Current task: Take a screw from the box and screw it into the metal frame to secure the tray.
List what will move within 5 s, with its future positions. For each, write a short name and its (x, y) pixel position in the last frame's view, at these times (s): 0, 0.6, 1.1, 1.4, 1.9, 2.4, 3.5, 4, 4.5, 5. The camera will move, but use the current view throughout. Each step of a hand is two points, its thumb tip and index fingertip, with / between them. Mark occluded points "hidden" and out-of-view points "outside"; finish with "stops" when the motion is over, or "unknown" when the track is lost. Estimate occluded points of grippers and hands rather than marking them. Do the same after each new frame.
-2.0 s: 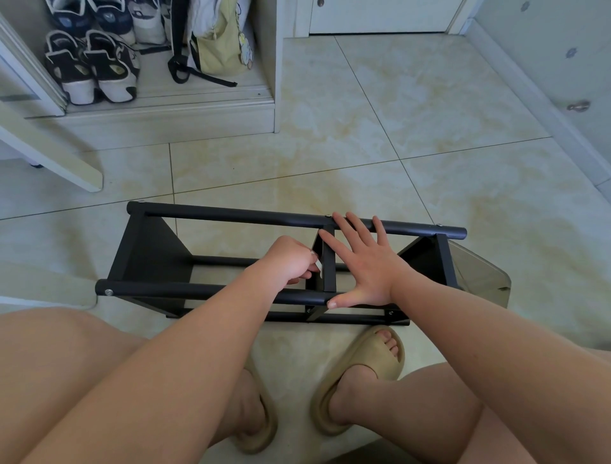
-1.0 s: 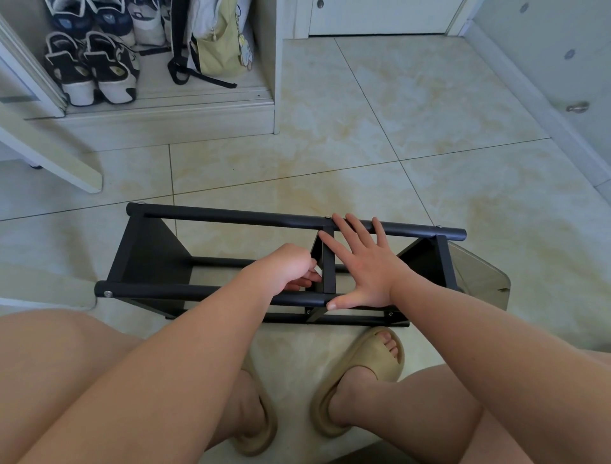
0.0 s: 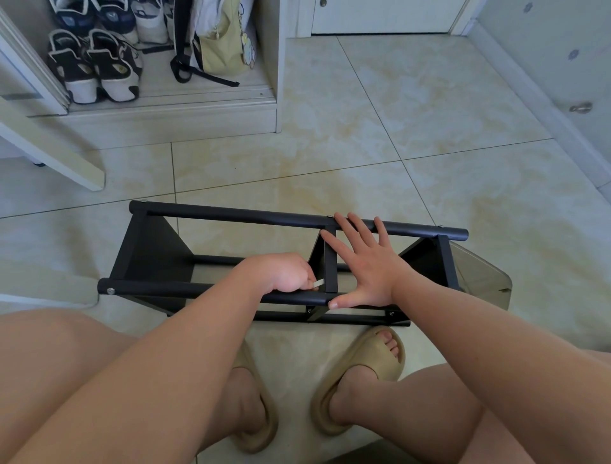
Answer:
black metal shelf rack: (285, 262) (286, 262) (286, 261) (286, 262) (286, 262) (286, 261) (288, 263) (300, 269) (278, 229) (269, 203)
small silver wrench: (318, 283) (316, 274) (320, 265) (319, 262) (320, 268) (319, 272) (314, 278) (304, 200) (282, 172) (273, 210)
left hand: (309, 282)/(313, 287) (313, 272)/(321, 275) (316, 254)/(317, 258) (318, 258)/(318, 260) (315, 259)/(319, 266) (310, 263)/(317, 268) (290, 276)/(288, 287) (287, 196)/(286, 201) (267, 177)/(269, 176) (256, 208)/(258, 210)
right hand: (326, 303)/(324, 228) (325, 302)/(323, 229) (326, 303)/(324, 228) (325, 303)/(324, 229) (326, 303)/(324, 229) (325, 303)/(324, 229) (327, 303)/(324, 227) (349, 230)/(344, 222) (333, 188)/(342, 190) (319, 227)/(321, 226)

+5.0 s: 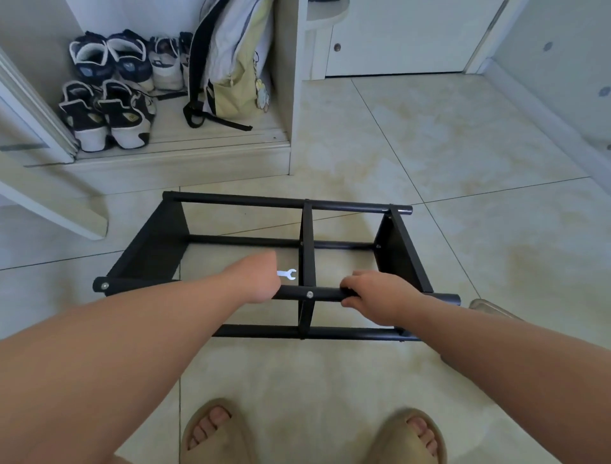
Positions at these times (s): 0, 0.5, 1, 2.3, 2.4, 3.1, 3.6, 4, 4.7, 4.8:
black metal shelf rack: (282, 265) (279, 266) (269, 264) (274, 265) stops
small silver wrench: (285, 275) (292, 301) (296, 298) (304, 291) (304, 290) (304, 294) (301, 298) (300, 303) stops
left hand: (267, 274)/(269, 274) (277, 296)/(276, 299) (289, 299)/(291, 298) (307, 286)/(306, 288) (305, 284)/(305, 286) (303, 289)/(303, 292) (296, 296)/(298, 299) (294, 305)/(296, 307) stops
right hand: (340, 297)/(342, 293) (338, 328)/(333, 293) (300, 325)/(300, 261) (303, 324)/(309, 266) stops

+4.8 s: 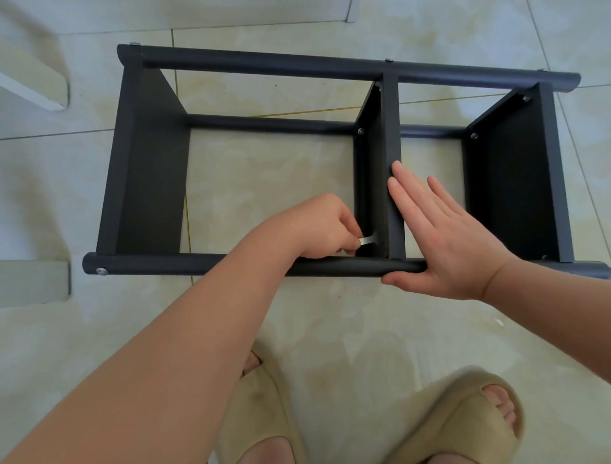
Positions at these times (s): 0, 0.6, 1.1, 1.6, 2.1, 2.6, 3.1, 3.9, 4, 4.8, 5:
small silver wrench: (367, 240) (379, 226) (378, 211) (379, 220) (377, 228) (374, 235) (373, 242) (379, 225) (379, 223) (378, 213) (379, 214)
left hand: (360, 243)/(365, 245) (375, 216)/(378, 220) (379, 200)/(382, 203) (374, 211)/(377, 219) (368, 219)/(373, 225) (359, 231)/(367, 239) (360, 247)/(367, 254) (375, 210)/(374, 213) (377, 208)/(376, 211) (374, 200)/(376, 202) (376, 203)/(377, 207)

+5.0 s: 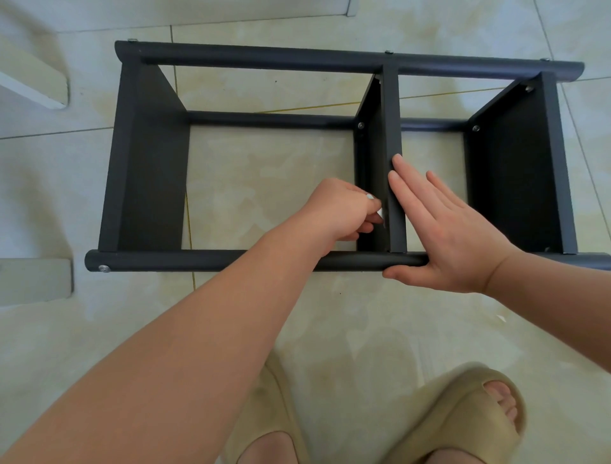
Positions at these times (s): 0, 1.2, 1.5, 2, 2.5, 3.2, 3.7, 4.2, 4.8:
small silver wrench: (379, 210) (378, 224) (378, 227) (377, 234) (374, 238) (379, 219) (380, 204) (380, 210) (380, 220)
left hand: (376, 199)/(377, 203) (372, 214)/(377, 223) (368, 220)/(375, 229) (367, 235)/(373, 239) (369, 244)/(370, 244) (369, 204)/(380, 210) (379, 193)/(379, 195) (378, 201)/(378, 202) (375, 211)/(381, 215)

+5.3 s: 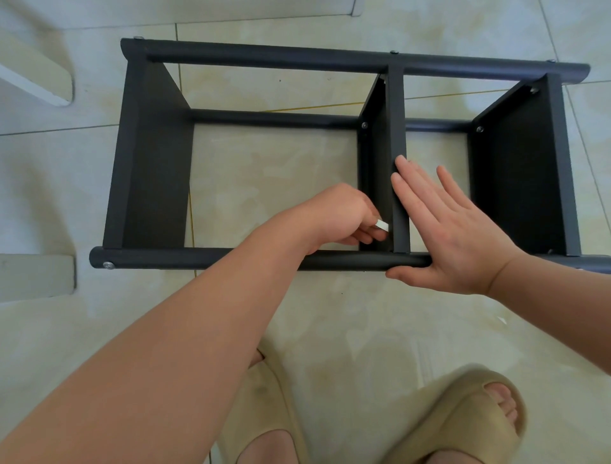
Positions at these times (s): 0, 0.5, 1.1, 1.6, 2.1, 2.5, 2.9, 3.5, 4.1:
small silver wrench: (381, 225) (378, 233) (374, 232) (384, 213) (382, 200) (384, 210) (384, 217) (382, 221) (378, 231)
left hand: (368, 220)/(381, 221) (362, 236)/(372, 238) (363, 241)/(371, 234) (383, 200)/(381, 205) (380, 186)/(384, 189) (384, 198)/(384, 197) (380, 203)/(382, 213) (375, 209)/(379, 216) (362, 228)/(370, 237)

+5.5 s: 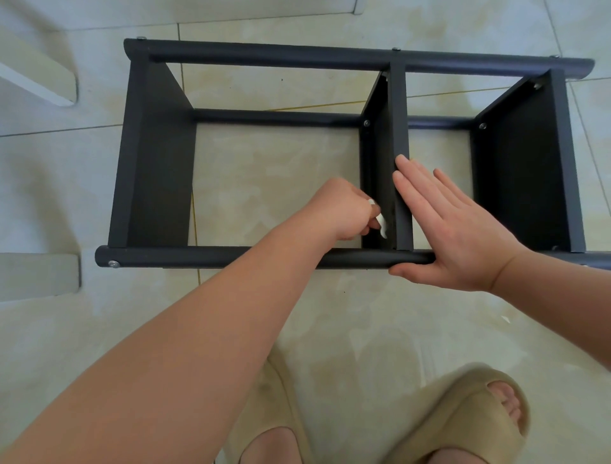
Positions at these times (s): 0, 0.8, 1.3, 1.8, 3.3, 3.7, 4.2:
small silver wrench: (380, 219) (387, 204) (388, 212) (386, 218) (386, 210) (385, 197) (386, 204)
left hand: (377, 204)/(379, 207) (387, 194)/(393, 201) (382, 201)/(386, 208) (374, 212)/(383, 216) (386, 198)/(383, 203) (383, 186)/(385, 186) (383, 192)/(385, 194)

